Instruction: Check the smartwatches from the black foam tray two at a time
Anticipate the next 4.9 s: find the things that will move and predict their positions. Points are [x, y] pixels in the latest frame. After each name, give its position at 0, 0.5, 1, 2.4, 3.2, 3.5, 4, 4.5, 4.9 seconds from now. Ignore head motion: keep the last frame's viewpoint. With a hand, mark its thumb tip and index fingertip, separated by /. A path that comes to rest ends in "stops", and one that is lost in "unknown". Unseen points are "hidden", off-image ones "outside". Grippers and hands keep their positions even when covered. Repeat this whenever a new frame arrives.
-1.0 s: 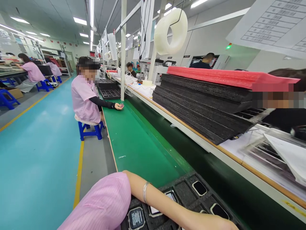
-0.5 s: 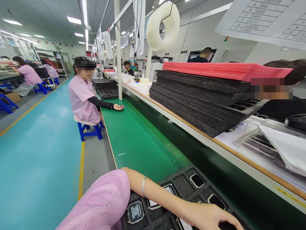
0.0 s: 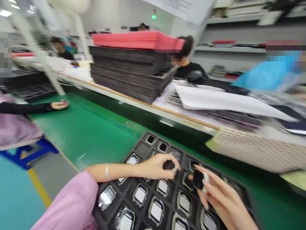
square smartwatch body: [169, 165] [172, 173] [172, 173] [174, 166] [178, 175] [177, 175] [178, 172] [177, 171] [160, 157]
square smartwatch body: [199, 180] [204, 187] [207, 192] [195, 183] [205, 190] [204, 190] [243, 217] stops
left hand: [175, 175]/[181, 170] [175, 181]/[179, 174] [174, 180]/[178, 175] [181, 181]/[181, 156] [183, 182]/[185, 171] [180, 182]/[184, 171] [184, 176]/[183, 168] [186, 175]/[182, 167] [166, 166]/[165, 151]
right hand: [205, 182]/[193, 168] [204, 189]/[193, 173] [204, 194]/[193, 176] [203, 182]/[191, 167] [200, 191]/[193, 172] [197, 190]/[193, 174] [235, 221]/[231, 201] [221, 209]/[213, 197] [204, 192]/[207, 198]

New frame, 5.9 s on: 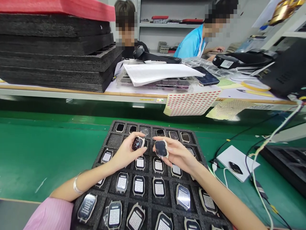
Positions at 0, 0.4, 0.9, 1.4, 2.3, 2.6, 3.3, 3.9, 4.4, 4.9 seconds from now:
square smartwatch body: [138, 143] [138, 148] [138, 146] [138, 146] [141, 144] [142, 145] [142, 145] [140, 145] [136, 144] [125, 139]
square smartwatch body: [161, 148] [159, 150] [160, 151] [158, 151] [158, 148] [160, 147] [159, 149] [174, 150] hidden hidden
square smartwatch body: [158, 148] [158, 148] [158, 148] [158, 148] [158, 148] [158, 148] [158, 148] [158, 148] [157, 147] [157, 139]
left hand: [146, 148]/[145, 136] [143, 151]/[147, 141] [143, 151]/[147, 140] [143, 150]/[147, 140] [146, 148]/[146, 136] [144, 149]/[146, 138] [144, 149]/[146, 137] [144, 146]/[146, 138] [140, 141]/[142, 136] [131, 143]/[130, 131]
right hand: [165, 148]/[155, 138] [163, 150]/[153, 139] [164, 151]/[153, 139] [162, 151]/[152, 140] [161, 147]/[152, 138] [161, 148]/[155, 134] [158, 153]/[154, 136] [173, 155]/[170, 143] [156, 146]/[154, 143] [153, 136]/[153, 136]

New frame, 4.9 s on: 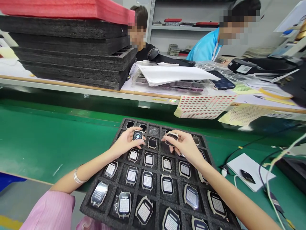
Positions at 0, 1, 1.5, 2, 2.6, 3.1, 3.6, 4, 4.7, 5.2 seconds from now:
square smartwatch body: [138, 136] [148, 142] [146, 144] [146, 142] [145, 141] [148, 136] [149, 139] [148, 140] [145, 144] [145, 144]
square smartwatch body: [172, 138] [167, 139] [164, 141] [164, 141] [165, 141] [164, 139] [165, 141] [165, 141] stops
left hand: [144, 140]/[142, 129] [156, 145]/[154, 135] [151, 146]/[154, 138] [151, 146]/[154, 137] [150, 144]/[152, 135] [153, 142]/[151, 127] [149, 143]/[153, 131] [150, 143]/[153, 132] [151, 149]/[153, 140] [150, 148]/[153, 140]
right hand: [165, 135]/[164, 136] [170, 140]/[160, 131] [166, 146]/[157, 135] [166, 146]/[157, 135] [166, 145]/[159, 135] [168, 142]/[159, 134] [165, 144]/[159, 133] [163, 145]/[159, 134] [165, 148]/[158, 136] [165, 149]/[157, 140]

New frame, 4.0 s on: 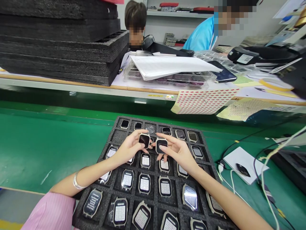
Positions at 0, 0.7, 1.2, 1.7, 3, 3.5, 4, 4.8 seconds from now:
square smartwatch body: [144, 141] [141, 145] [140, 145] [140, 143] [141, 134] [143, 140] stops
left hand: [146, 144]/[149, 132] [147, 150]/[149, 140] [146, 149]/[149, 140] [145, 147]/[148, 138] [147, 139]/[145, 127] [144, 141]/[146, 132] [145, 144]/[148, 134] [147, 139]/[146, 134]
right hand: [160, 146]/[156, 133] [162, 151]/[154, 137] [162, 151]/[154, 140] [164, 151]/[155, 140] unknown

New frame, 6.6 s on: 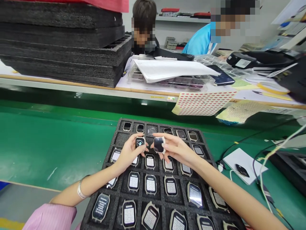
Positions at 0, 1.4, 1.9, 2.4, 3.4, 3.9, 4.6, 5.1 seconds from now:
square smartwatch body: [140, 143] hidden [138, 150] [138, 146] [141, 147] [139, 146] [131, 145] [127, 139]
square smartwatch body: [159, 144] [166, 157] [165, 150] [161, 148] [158, 147] [155, 145] hidden hidden
right hand: [162, 145]/[153, 134] [165, 164]/[149, 143] [162, 155]/[151, 140] [162, 150]/[152, 137] [158, 147]/[153, 135] [154, 153]/[149, 137] [140, 143]/[137, 140] [135, 140]/[136, 141]

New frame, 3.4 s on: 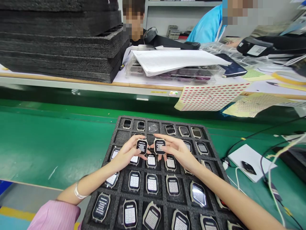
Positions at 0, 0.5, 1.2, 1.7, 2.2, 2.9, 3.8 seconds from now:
square smartwatch body: [142, 147] [139, 146] [131, 145] [126, 138] [119, 135] stops
square smartwatch body: [160, 146] [156, 144] hidden hidden hidden [150, 144] [150, 144]
square smartwatch body: hidden hidden hidden [137, 137] [149, 136] [155, 138] [154, 138]
square smartwatch body: [127, 123] [127, 123] [127, 123] [127, 123] [127, 123] [134, 126] [139, 135]
left hand: [141, 151]/[145, 138] [140, 149]/[143, 137] [136, 143]/[136, 137] [133, 146]/[131, 127] [130, 122]/[126, 123] [137, 120]/[141, 118] [143, 139]/[142, 120]
right hand: [160, 147]/[154, 133] [155, 152]/[150, 135] [141, 142]/[137, 139] [136, 139]/[137, 139] [152, 133]/[145, 127] [159, 135]/[151, 128] [158, 136]/[150, 127]

